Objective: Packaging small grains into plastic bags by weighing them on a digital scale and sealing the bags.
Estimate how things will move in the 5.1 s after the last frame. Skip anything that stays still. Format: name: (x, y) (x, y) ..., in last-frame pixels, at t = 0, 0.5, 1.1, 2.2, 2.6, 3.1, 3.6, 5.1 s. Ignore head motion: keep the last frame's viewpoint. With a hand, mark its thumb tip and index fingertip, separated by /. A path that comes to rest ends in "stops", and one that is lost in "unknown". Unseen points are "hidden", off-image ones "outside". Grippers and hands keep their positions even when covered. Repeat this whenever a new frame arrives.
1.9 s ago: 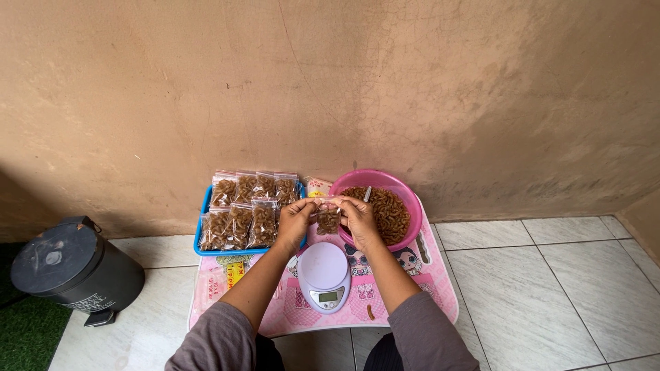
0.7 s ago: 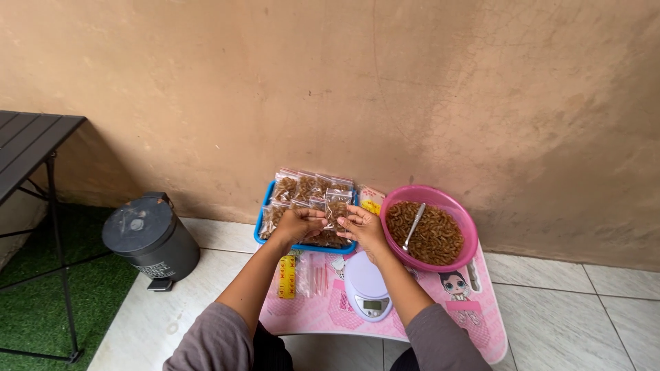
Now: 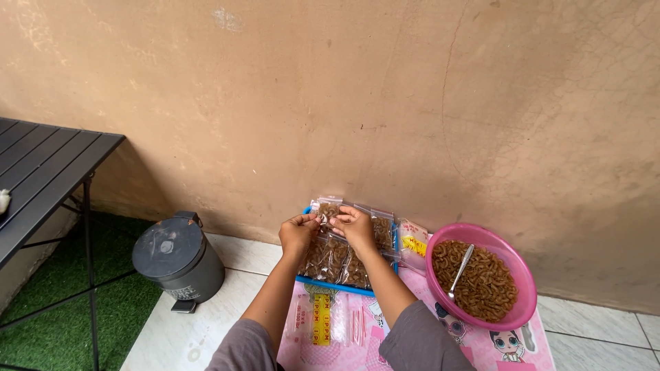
small clear zip bag: hidden hidden hidden (360, 335) (365, 337) (368, 330) (379, 327) (444, 284)
left hand: (319, 222)/(315, 219) (321, 222)/(316, 220) (344, 314)/(341, 306) (354, 365)/(349, 324) (358, 370)/(349, 325) (366, 357)/(356, 324) (385, 352)/(377, 320) (450, 299)/(446, 277)
right hand: (330, 220)/(342, 208) (341, 222)/(341, 217) (392, 316)/(389, 306) (375, 361)/(370, 329) (378, 348)/(377, 330) (381, 340)/(372, 321) (393, 321)/(389, 307) (468, 276)/(471, 276)

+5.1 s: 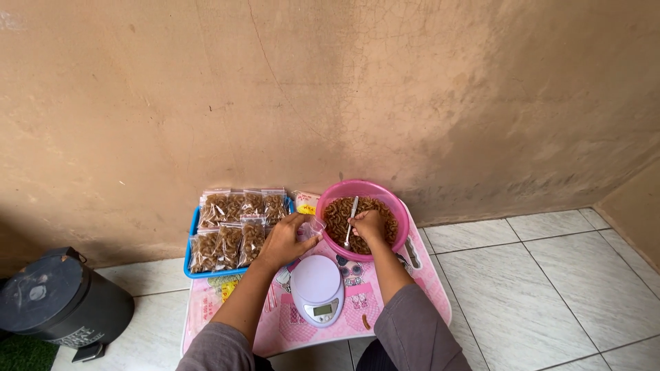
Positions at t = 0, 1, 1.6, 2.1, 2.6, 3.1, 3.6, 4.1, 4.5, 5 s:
small clear zip bag: (309, 229) (314, 232) (317, 234) (317, 232) (321, 233) stops
metal spoon: (351, 222) (391, 210) (381, 218) (380, 216) (380, 211) (381, 212) (381, 211) (369, 211) stops
right hand: (350, 220)/(355, 219) (402, 200)/(400, 200) (386, 210)/(384, 211) (391, 207)/(389, 207) (395, 204)/(391, 204) (395, 203)/(392, 203) (394, 202)/(392, 202) (382, 203)/(379, 202) stops

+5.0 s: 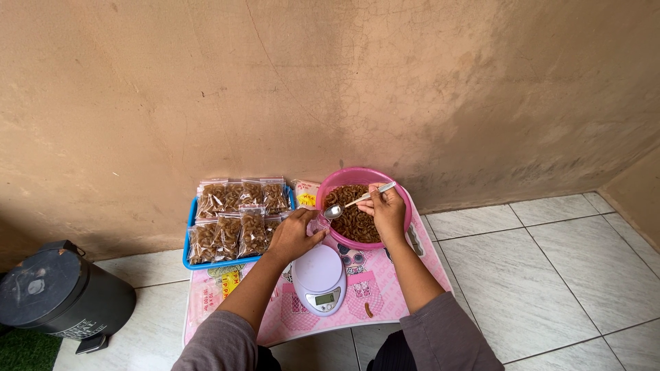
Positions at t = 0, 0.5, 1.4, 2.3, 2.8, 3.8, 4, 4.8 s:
right hand: (375, 187)/(373, 186) (378, 198)/(376, 198) (376, 188)/(374, 189) (376, 186)/(374, 186) (373, 200)/(371, 200) (380, 189)/(378, 190) (376, 191)/(373, 192) (374, 190)/(372, 190)

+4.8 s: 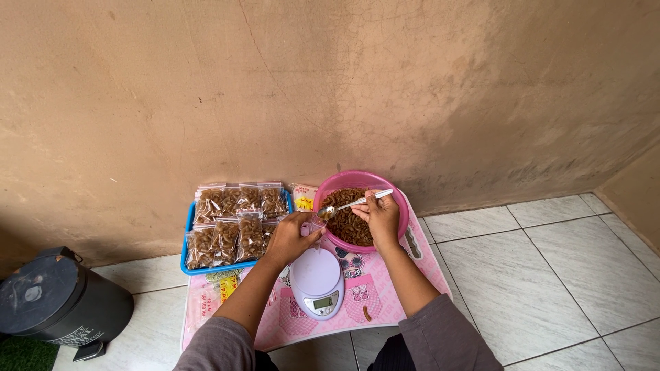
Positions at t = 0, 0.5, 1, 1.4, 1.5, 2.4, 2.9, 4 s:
metal spoon: (357, 202) (356, 202) (356, 200) (374, 203) (370, 211) (371, 202) (361, 202) (367, 209)
right hand: (372, 193)/(369, 194) (372, 192)/(370, 192) (372, 191)/(369, 191) (384, 194)/(382, 195) (377, 200)/(375, 200) (385, 193)/(384, 195) (376, 193)/(374, 193) (373, 200)/(371, 200)

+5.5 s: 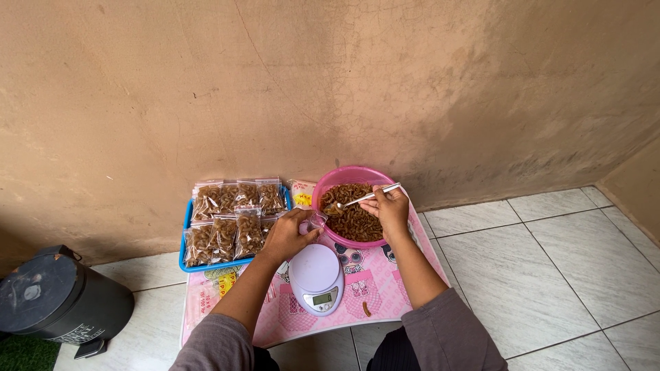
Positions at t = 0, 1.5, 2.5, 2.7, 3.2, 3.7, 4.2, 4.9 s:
right hand: (379, 187)/(378, 189) (380, 186)/(378, 186) (379, 191)/(377, 193) (381, 188)/(380, 190) (372, 188)/(370, 189) stops

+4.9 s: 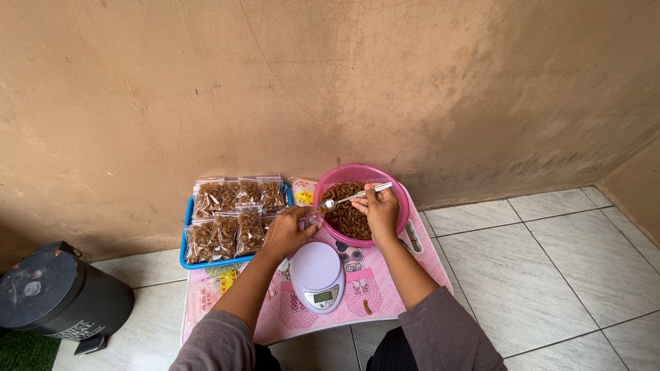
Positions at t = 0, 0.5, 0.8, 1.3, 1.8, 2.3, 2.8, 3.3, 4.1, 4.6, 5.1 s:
metal spoon: (357, 195) (353, 195) (369, 193) (361, 207) (364, 198) (363, 191) (364, 208) (367, 201) (358, 197) stops

